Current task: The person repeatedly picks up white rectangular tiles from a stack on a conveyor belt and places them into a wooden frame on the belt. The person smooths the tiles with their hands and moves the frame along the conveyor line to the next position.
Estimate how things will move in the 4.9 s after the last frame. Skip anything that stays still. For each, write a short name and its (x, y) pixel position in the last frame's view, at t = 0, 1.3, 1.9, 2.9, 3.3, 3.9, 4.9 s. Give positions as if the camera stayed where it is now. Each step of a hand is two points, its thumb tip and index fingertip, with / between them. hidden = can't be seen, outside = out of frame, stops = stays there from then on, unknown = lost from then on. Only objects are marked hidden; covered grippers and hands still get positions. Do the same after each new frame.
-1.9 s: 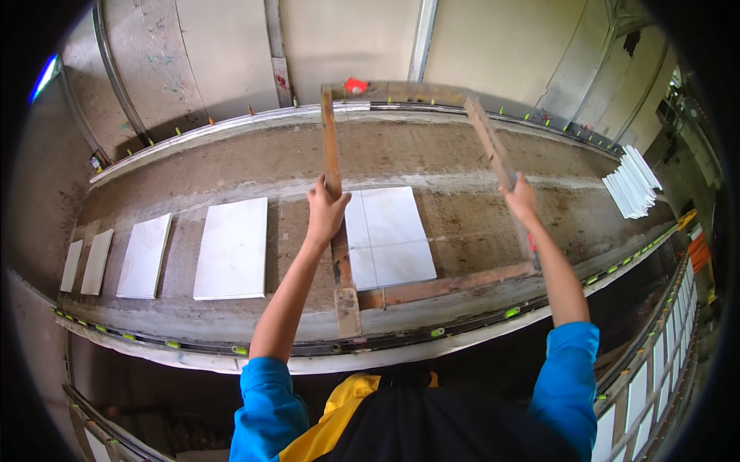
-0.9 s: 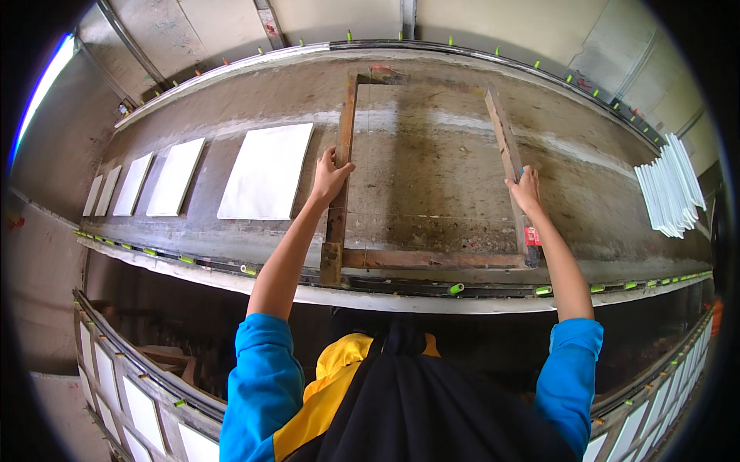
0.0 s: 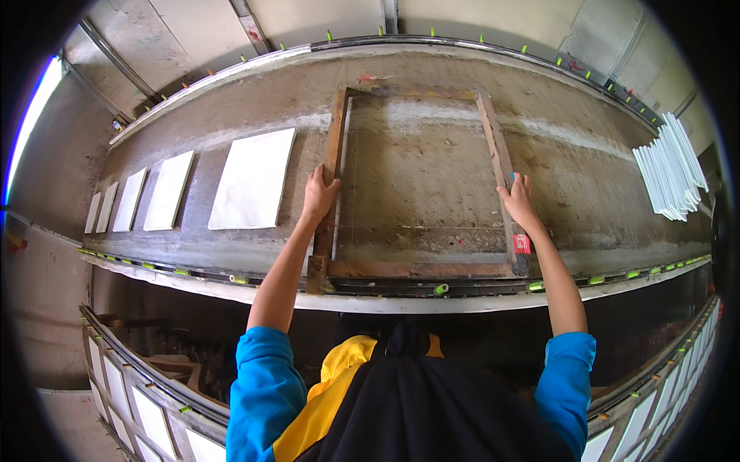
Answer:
rectangular wooden frame: (419, 182) (678, 202) stops
white rectangular tile: (688, 151) (688, 151) (688, 151) (688, 151) (688, 151) (688, 155) (694, 176)
left hand: (338, 180)/(319, 162) (578, 256)/(596, 234) (520, 314)/(518, 312) (604, 324)/(603, 322) (683, 284)/(682, 283) (693, 186)/(700, 175) (706, 233)/(702, 214)
right hand: (497, 188)/(513, 172) (606, 296)/(615, 292) (482, 357)/(481, 353) (588, 344)/(588, 341) (673, 305)/(672, 301) (698, 192)/(707, 184) (708, 197)/(714, 202)

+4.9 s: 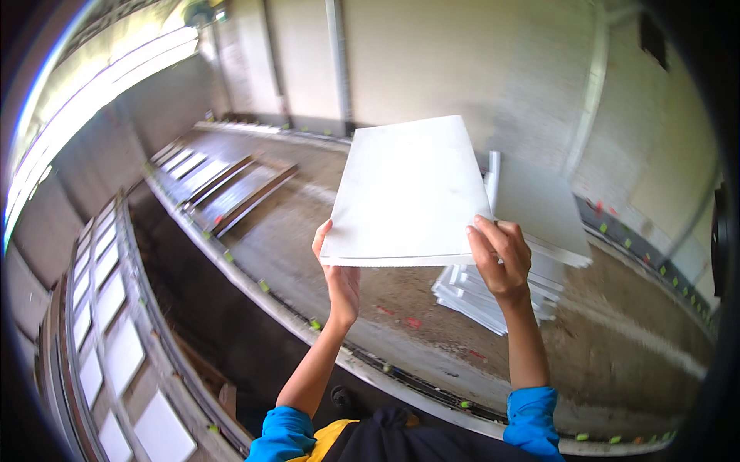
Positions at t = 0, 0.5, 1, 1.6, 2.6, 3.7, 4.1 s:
white rectangular tile: (407, 194) (194, 245) (193, 257) (199, 217) (239, 195) (237, 198) (230, 190)
left hand: (331, 255)/(328, 221) (186, 297)/(174, 281) (175, 305)/(167, 286) (181, 231)/(178, 221) (206, 195)/(209, 190) (228, 182)/(233, 178) (228, 183)/(233, 177)
right hand: (473, 229)/(473, 231) (270, 235)/(263, 215) (214, 245)/(225, 238) (217, 211)/(228, 205) (238, 189)/(256, 184) (241, 196)/(258, 195) (242, 195)/(260, 193)

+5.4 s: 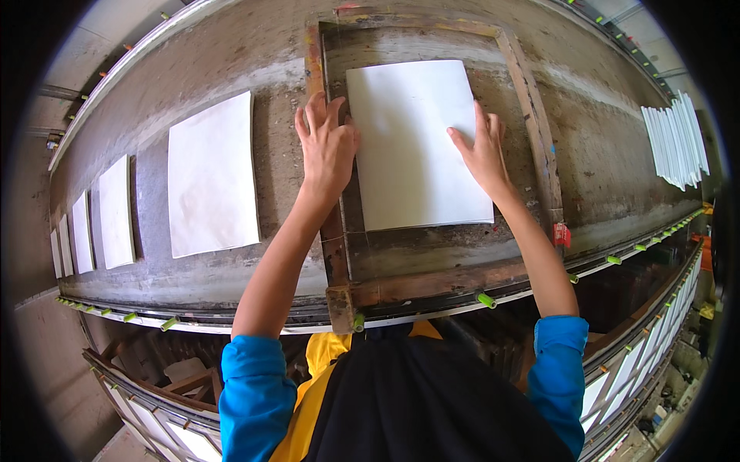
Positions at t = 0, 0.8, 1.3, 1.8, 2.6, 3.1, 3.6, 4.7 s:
left hand: (351, 134)/(351, 127) (352, 134)/(349, 126) (375, 149)/(363, 117) (389, 164)/(360, 130) (395, 87)/(357, 60) (391, 111)/(355, 83) (410, 162)/(376, 124) (406, 115)/(356, 81)
right hand: (447, 134)/(476, 103) (444, 130)/(471, 101) (449, 126)/(471, 102) (420, 148)/(420, 117) (409, 87)/(408, 63) (424, 92)/(443, 71) (438, 168)/(454, 126) (430, 108)/(443, 72)

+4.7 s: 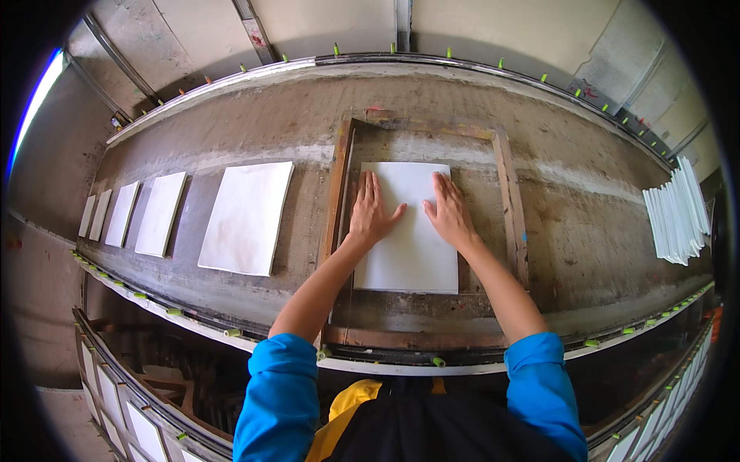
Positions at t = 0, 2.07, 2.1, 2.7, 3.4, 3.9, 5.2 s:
rectangular wooden frame: (424, 225) (563, 210) (567, 214) (561, 226) (562, 238) (563, 242) (588, 244)
left hand: (405, 206)/(371, 173) (482, 186)/(457, 175) (490, 189)/(466, 179) (499, 224)/(478, 219) (498, 232)/(478, 223) (497, 237)/(477, 221) (604, 254)/(613, 226)
right hand: (425, 202)/(439, 172) (614, 212)/(629, 194) (615, 214)/(630, 196) (595, 227)/(607, 212) (592, 243)/(605, 228) (595, 246)/(607, 230) (661, 274)/(665, 265)

